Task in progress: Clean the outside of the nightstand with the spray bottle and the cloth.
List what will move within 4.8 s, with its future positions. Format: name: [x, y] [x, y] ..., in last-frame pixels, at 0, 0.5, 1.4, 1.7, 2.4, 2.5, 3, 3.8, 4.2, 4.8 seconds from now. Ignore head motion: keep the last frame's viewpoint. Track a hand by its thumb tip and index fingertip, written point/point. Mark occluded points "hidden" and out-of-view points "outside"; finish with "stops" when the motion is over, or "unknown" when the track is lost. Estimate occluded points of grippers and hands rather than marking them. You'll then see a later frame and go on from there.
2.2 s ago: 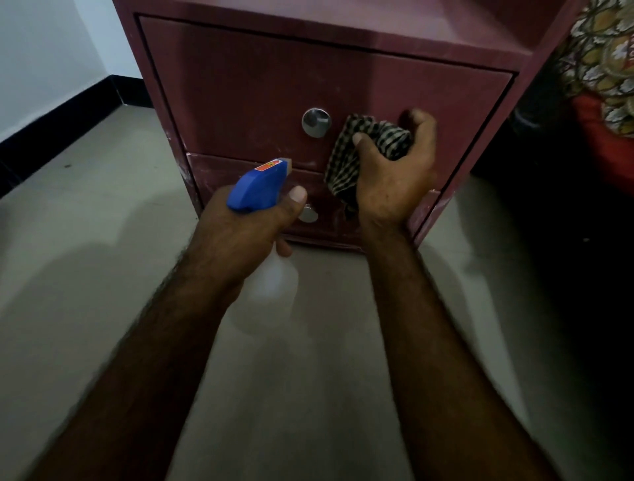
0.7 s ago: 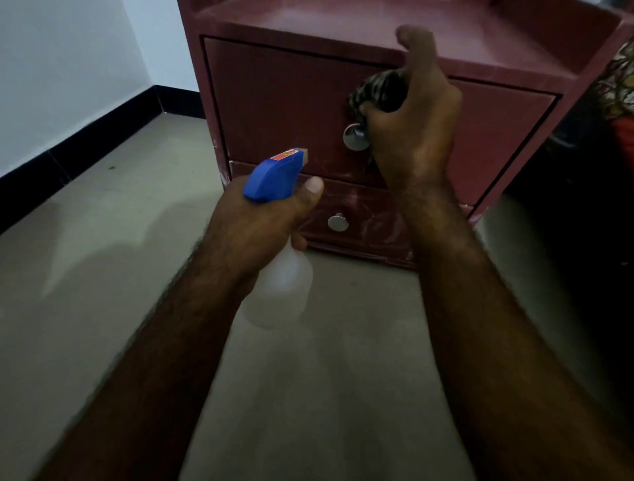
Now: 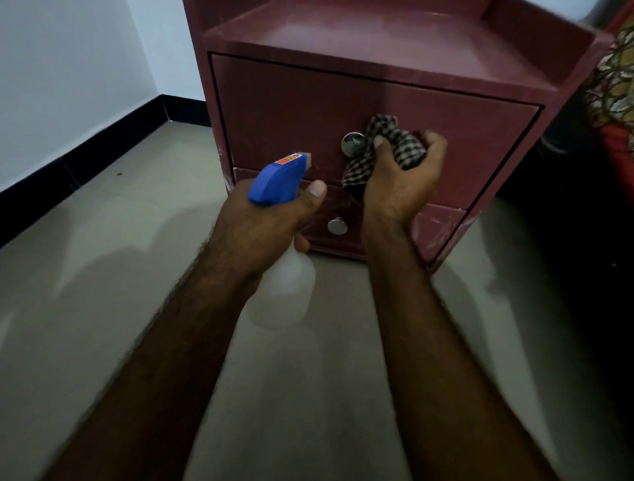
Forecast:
translucent spray bottle with blue head: [285, 258] [272, 258] [271, 261] [264, 258] [270, 258] [267, 258] [261, 255] [257, 250] [264, 255] [269, 258]
black and beige checkered cloth: [379, 149] [387, 150] [342, 169] [340, 167] [356, 113] [336, 119] [328, 130] [348, 181] [338, 165] [344, 154]
left hand: [321, 177]/[309, 165] [308, 174]/[292, 165] [308, 176]/[291, 172] [298, 173]/[283, 171] [305, 174]/[286, 166] [303, 174]/[284, 167] [296, 169]/[279, 156] [290, 168]/[275, 163] [296, 175]/[280, 166] [303, 177]/[287, 170]
right hand: [381, 142]/[412, 141] [396, 139]/[436, 127] [350, 168]/[370, 176] [347, 169]/[345, 167] [364, 130]/[380, 65] [355, 130]/[352, 60] [345, 145]/[338, 92] [348, 163]/[384, 127] [354, 143]/[383, 109] [362, 129]/[407, 98]

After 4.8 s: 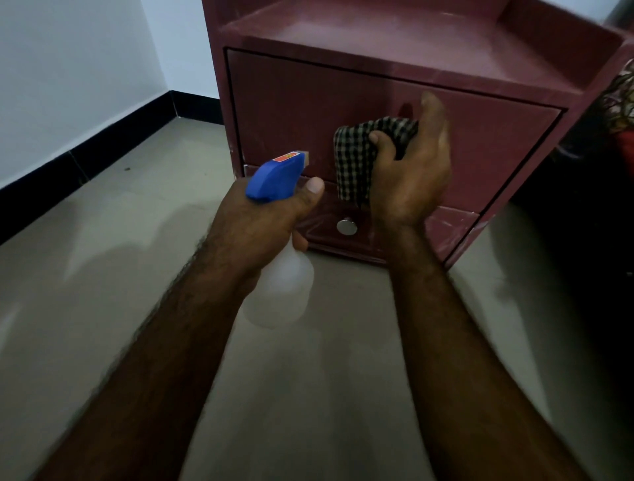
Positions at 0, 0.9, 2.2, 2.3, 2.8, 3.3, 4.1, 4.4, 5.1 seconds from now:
translucent spray bottle with blue head: [283, 257] [279, 255] [279, 251] [275, 253] [276, 252] [273, 251] [266, 249] stops
black and beige checkered cloth: [360, 154] [352, 165] [355, 168] [354, 163] [356, 167] [355, 168] [372, 148] [365, 170] [364, 169]
left hand: [320, 175]/[304, 168] [311, 179]/[295, 170] [312, 174]/[296, 167] [308, 174]/[292, 167] [309, 173]/[292, 164] [310, 169]/[292, 167] [301, 165]/[285, 163] [307, 166]/[290, 162] [305, 157]/[283, 149]
right hand: [379, 128]/[426, 98] [353, 147]/[409, 112] [374, 148]/[418, 121] [375, 140]/[421, 121] [369, 148]/[412, 119] [355, 150]/[405, 117] [366, 149]/[415, 101] [366, 155]/[422, 127] [371, 152]/[410, 147]

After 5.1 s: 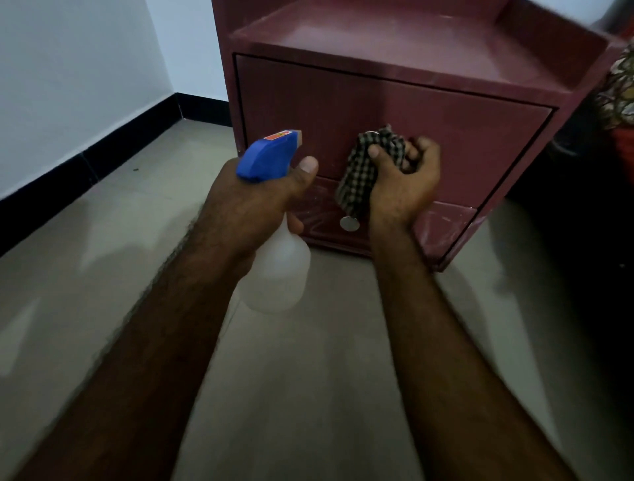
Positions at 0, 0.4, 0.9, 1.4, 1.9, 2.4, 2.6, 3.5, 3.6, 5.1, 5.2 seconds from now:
translucent spray bottle with blue head: [279, 239] [282, 242] [284, 240] [290, 241] [288, 242] [282, 256] [285, 257] [331, 266] [330, 265] [279, 271] [278, 272]
black and beige checkered cloth: [366, 167] [347, 162] [369, 161] [371, 168] [365, 175] [371, 204] [365, 215] [444, 156] [432, 157] [403, 202] [373, 196]
left hand: [312, 155]/[291, 148] [318, 158]/[298, 161] [320, 159]/[302, 157] [325, 161]/[305, 159] [322, 163]/[307, 164] [312, 182]/[289, 175] [317, 185]/[297, 173] [366, 200]/[353, 194] [364, 200]/[353, 192] [312, 198]/[296, 193] [310, 198]/[292, 192]
right hand: [373, 150]/[410, 145] [357, 145]/[399, 154] [370, 145]/[416, 119] [375, 158]/[419, 134] [363, 168]/[394, 137] [374, 190]/[414, 179] [372, 205]/[405, 199] [450, 161]/[492, 132] [437, 164]/[479, 136] [406, 202]/[429, 178] [382, 195]/[401, 167]

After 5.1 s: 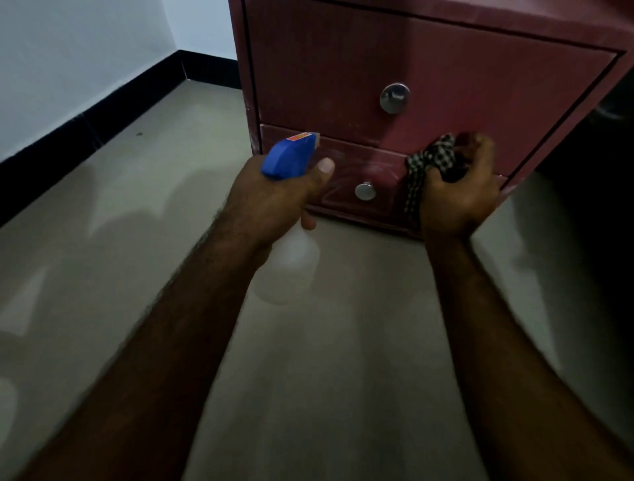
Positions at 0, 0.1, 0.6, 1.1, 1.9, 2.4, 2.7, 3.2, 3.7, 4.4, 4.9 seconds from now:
translucent spray bottle with blue head: [292, 238] [290, 239] [280, 233] [286, 233] [267, 228] [263, 225] [264, 227] [265, 223] [260, 213] [243, 216] [232, 218]
black and beige checkered cloth: [427, 167] [394, 160] [369, 156] [346, 146] [330, 149] [314, 140] [305, 119] [318, 107] [333, 99] [311, 66] [277, 68]
left hand: [329, 157]/[311, 152] [328, 157]/[307, 151] [315, 151]/[295, 151] [319, 153]/[301, 144] [298, 145]/[278, 143] [294, 141]/[273, 142] [293, 143]/[272, 144] [292, 140]/[273, 138] [285, 126]/[265, 125] [260, 128]/[244, 138] [253, 131]/[237, 139]
right hand: [431, 167]/[459, 139] [404, 159]/[428, 126] [372, 154]/[401, 116] [352, 137]/[391, 109] [336, 149]/[350, 145] [321, 133]/[335, 127] [312, 111]/[328, 103] [331, 98]/[349, 98] [345, 87]/[366, 88] [315, 59]/[336, 50] [285, 63]/[297, 43]

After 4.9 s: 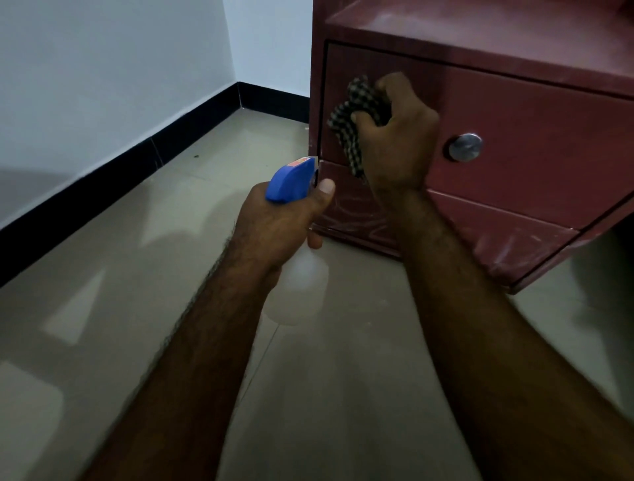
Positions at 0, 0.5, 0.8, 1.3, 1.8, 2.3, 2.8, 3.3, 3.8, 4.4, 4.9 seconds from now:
translucent spray bottle with blue head: [300, 257] [284, 252] [280, 252] [278, 252] [276, 259] [275, 259] [293, 256] [314, 263] [375, 286] [435, 315] [448, 340]
black and beige checkered cloth: [353, 115] [331, 140] [325, 105] [315, 94] [309, 120] [304, 150] [344, 196] [397, 220] [442, 251] [493, 300] [513, 320]
left hand: [330, 176]/[313, 181] [308, 170]/[286, 177] [306, 172]/[286, 178] [303, 173]/[280, 172] [302, 183]/[283, 189] [302, 180]/[284, 189] [323, 178]/[306, 181] [352, 184]/[330, 177] [428, 214]/[413, 205] [495, 251]/[475, 241] [516, 277]/[494, 265]
right hand: [362, 111]/[375, 93] [335, 139]/[348, 123] [329, 104]/[348, 84] [318, 95]/[332, 73] [320, 131]/[319, 106] [319, 154]/[313, 129] [359, 178]/[376, 166] [416, 176]/[384, 187] [454, 244]/[434, 236] [511, 297]/[490, 274] [532, 305]/[513, 291]

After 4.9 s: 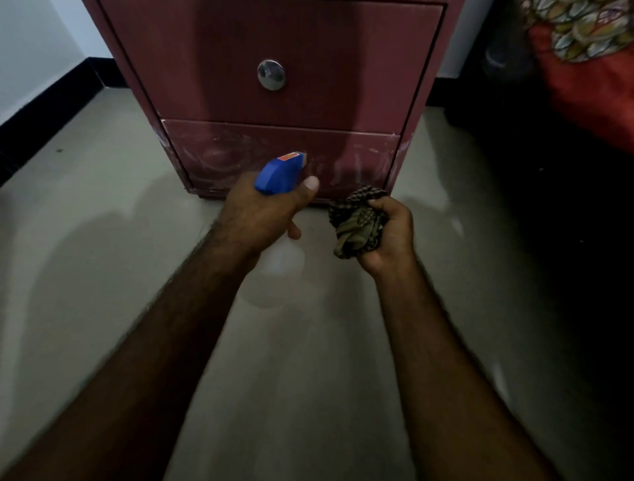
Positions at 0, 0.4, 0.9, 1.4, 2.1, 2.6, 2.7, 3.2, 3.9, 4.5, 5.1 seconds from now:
translucent spray bottle with blue head: [279, 248] [296, 251] [301, 253] [294, 274] [281, 261] [300, 260] [300, 255] [303, 248] [304, 247] [302, 245] [300, 254]
black and beige checkered cloth: [358, 222] [383, 228] [384, 223] [389, 238] [382, 233] [402, 228] [401, 228] [401, 186] [405, 151] [395, 176] [395, 176]
left hand: [315, 179]/[303, 174] [336, 190]/[324, 186] [343, 191]/[330, 187] [336, 217]/[319, 215] [319, 202]/[304, 193] [343, 197]/[330, 197] [344, 193]/[331, 193] [343, 179]/[327, 172] [343, 179]/[328, 175] [338, 178]/[315, 166] [340, 191]/[333, 187]
right hand: [368, 205]/[353, 198] [398, 221]/[380, 215] [388, 216]/[385, 213] [393, 231]/[391, 228] [391, 222]/[398, 222] [417, 214]/[404, 212] [418, 213]/[404, 212] [407, 171]/[456, 159] [404, 140]/[460, 124] [394, 162]/[444, 148] [394, 166]/[443, 154]

